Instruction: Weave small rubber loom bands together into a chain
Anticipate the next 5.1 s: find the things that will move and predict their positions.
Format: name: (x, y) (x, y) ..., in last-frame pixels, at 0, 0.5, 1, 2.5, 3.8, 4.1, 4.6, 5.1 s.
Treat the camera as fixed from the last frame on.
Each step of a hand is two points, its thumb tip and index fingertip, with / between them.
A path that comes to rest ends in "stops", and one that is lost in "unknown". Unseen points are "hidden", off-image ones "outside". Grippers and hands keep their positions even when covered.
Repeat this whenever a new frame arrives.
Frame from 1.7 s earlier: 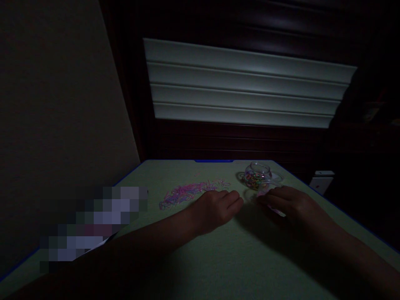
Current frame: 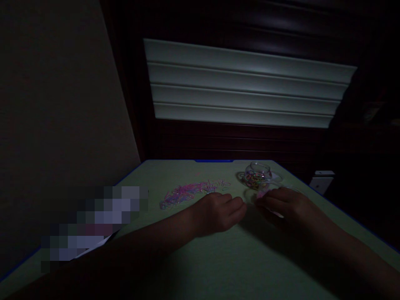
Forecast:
left hand: (237, 212)/(243, 208) (237, 211)/(242, 208) (236, 210)/(242, 207) (234, 209)/(238, 208) (210, 195)/(216, 192) (211, 195)/(215, 194) (218, 195)/(213, 196) (216, 193)/(213, 194)
right hand: (262, 209)/(260, 213) (263, 210)/(259, 213) (270, 199)/(266, 198) (281, 191)/(278, 194) (264, 212)/(259, 217) stops

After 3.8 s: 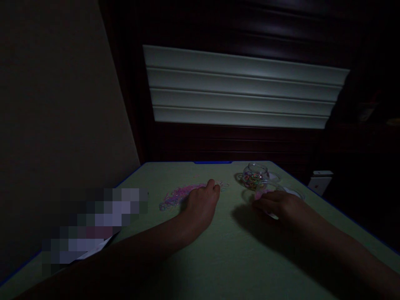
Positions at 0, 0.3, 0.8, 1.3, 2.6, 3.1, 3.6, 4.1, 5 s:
left hand: (208, 196)/(214, 193) (210, 196)/(214, 195) (216, 195)/(212, 196) (215, 194)/(212, 195) (215, 194)/(211, 193) (214, 194)/(211, 195) (214, 192)/(211, 197) (212, 193)/(212, 195) (209, 194)/(217, 190)

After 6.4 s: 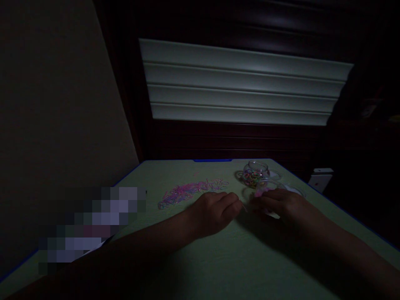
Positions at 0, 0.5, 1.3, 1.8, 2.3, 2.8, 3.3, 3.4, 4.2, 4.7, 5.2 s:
small pale rubber loom band: (244, 208) (248, 212) (249, 206) (253, 205) (261, 193) (268, 183) (273, 182) (273, 183) hidden hidden hidden
left hand: (237, 208)/(239, 207) (239, 216)/(243, 213) (238, 212)/(241, 210) (237, 209)/(239, 208) (237, 212)/(236, 211) (236, 213)/(235, 212) (236, 212)/(235, 213) (236, 213)/(235, 213) (236, 213)/(235, 212) (231, 207)/(229, 208) (215, 198)/(219, 196)
right hand: (259, 213)/(258, 217) (255, 223)/(252, 218) (261, 212)/(255, 213) (261, 211)/(258, 217) (262, 206)/(259, 211) (275, 191)/(272, 189) (284, 187)/(280, 187) (284, 187)/(279, 186) (266, 197)/(262, 197) (262, 208)/(264, 216) (262, 211)/(263, 219)

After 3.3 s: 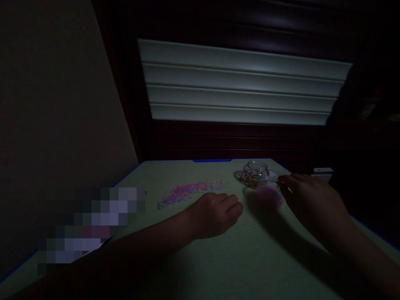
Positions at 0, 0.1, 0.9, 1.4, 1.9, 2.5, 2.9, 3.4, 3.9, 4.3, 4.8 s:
left hand: (236, 212)/(236, 212) (237, 212)/(236, 212) (237, 212)/(236, 212) (231, 206)/(230, 207) (215, 197)/(219, 196) (205, 196)/(204, 194) (205, 198)/(208, 194) (206, 197)/(211, 195) (208, 196)/(213, 195) (216, 200)/(221, 200) (229, 204)/(230, 207)
right hand: (285, 186)/(280, 186) (285, 186)/(279, 185) (266, 196)/(263, 196) (263, 207)/(264, 215) (263, 210)/(264, 218) (263, 211)/(262, 218) (263, 211)/(261, 217) (263, 210)/(258, 215) (262, 211)/(262, 218) stops

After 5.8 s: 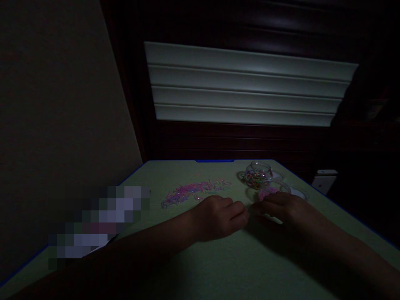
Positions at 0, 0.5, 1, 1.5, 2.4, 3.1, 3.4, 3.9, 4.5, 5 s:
right hand: (262, 217)/(259, 220) (260, 220)/(255, 223) (260, 220)/(255, 224) (258, 221)/(255, 226) (261, 219)/(258, 225) (264, 214)/(262, 221) (264, 212)/(266, 220) (267, 205)/(267, 213) (272, 196)/(268, 197) (278, 193)/(273, 191)

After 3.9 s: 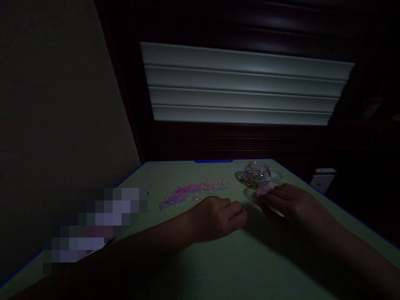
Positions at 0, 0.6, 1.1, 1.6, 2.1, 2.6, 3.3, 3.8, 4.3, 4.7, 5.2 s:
left hand: (238, 218)/(242, 215) (237, 217)/(241, 215) (236, 217)/(241, 215) (236, 216)/(239, 216) (237, 216)/(240, 216) (236, 216)/(240, 216) (237, 216)/(240, 215) (237, 216)/(240, 215) (229, 205)/(230, 207) (224, 202)/(227, 203) (208, 191)/(210, 189)
right hand: (266, 205)/(266, 213) (272, 196)/(267, 197) (277, 192)/(273, 190) (283, 190)/(282, 192) (287, 189)/(286, 195) (289, 190)/(290, 194) (288, 188)/(287, 190) (286, 188)/(286, 189) (288, 188)/(285, 191) (284, 188)/(285, 192) (283, 188)/(284, 192)

